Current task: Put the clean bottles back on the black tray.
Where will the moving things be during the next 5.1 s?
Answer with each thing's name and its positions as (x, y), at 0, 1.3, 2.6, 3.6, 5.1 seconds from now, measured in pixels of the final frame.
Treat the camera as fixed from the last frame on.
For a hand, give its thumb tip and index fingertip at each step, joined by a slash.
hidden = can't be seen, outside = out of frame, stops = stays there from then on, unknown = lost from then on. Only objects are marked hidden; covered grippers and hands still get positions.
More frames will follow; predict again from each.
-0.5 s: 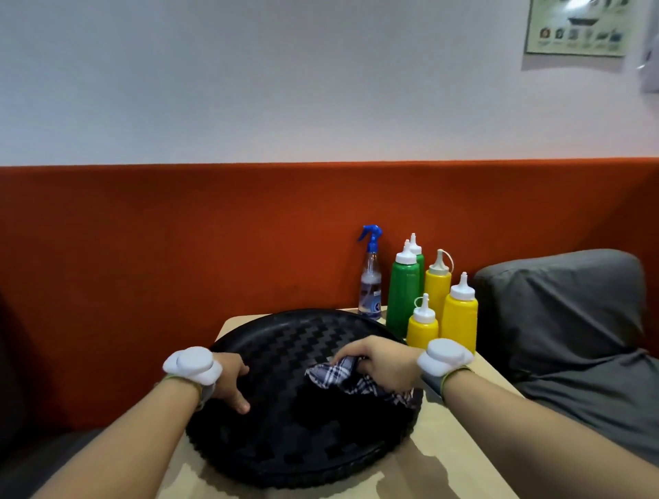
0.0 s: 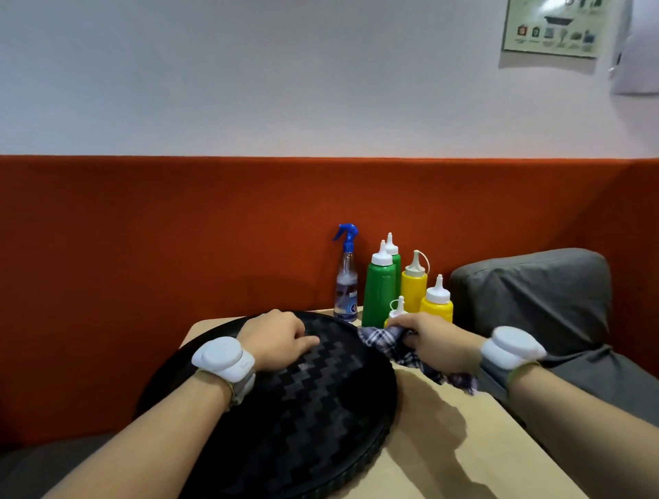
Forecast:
round black tray: (278, 412) (284, 362) stops
blue plaid cloth: (407, 352) (413, 337) stops
green squeeze bottle: (379, 290) (379, 251) (250, 289) stops
green squeeze bottle: (395, 270) (395, 270) (395, 270) (390, 274) (207, 318)
tall yellow bottle with white cap: (437, 308) (430, 260) (292, 297) stops
yellow bottle with beige cap: (414, 285) (414, 285) (414, 285) (414, 290) (310, 303)
left hand: (321, 335)/(295, 351) (393, 242)/(371, 229) (297, 216)/(288, 207) (400, 249)/(382, 244) (223, 286)/(195, 274)
right hand: (410, 341)/(385, 331) (417, 255)/(435, 255) (335, 236)/(334, 226) (406, 274)/(414, 270) (293, 291)/(308, 271)

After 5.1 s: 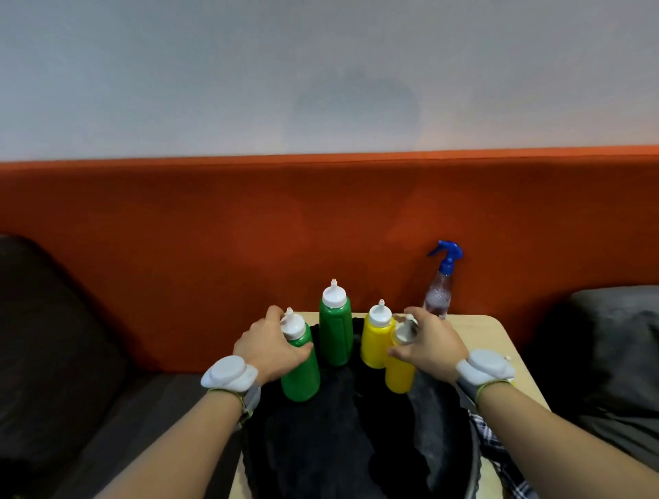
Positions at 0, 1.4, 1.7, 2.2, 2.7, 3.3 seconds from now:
short yellow squeeze bottle: hidden (489, 361) (490, 319) (488, 311) (386, 352) (357, 388)
left hand: (314, 340)/(286, 317) (509, 367)/(489, 337) (509, 324)/(490, 295) (505, 317)/(486, 285) (399, 363)/(386, 328) (369, 395)/(357, 364)
right hand: (386, 351)/(400, 314) (501, 441)/(483, 415) (486, 416)/(470, 387) (482, 377)/(463, 354) (453, 386)/(446, 360) (450, 401)/(447, 363)

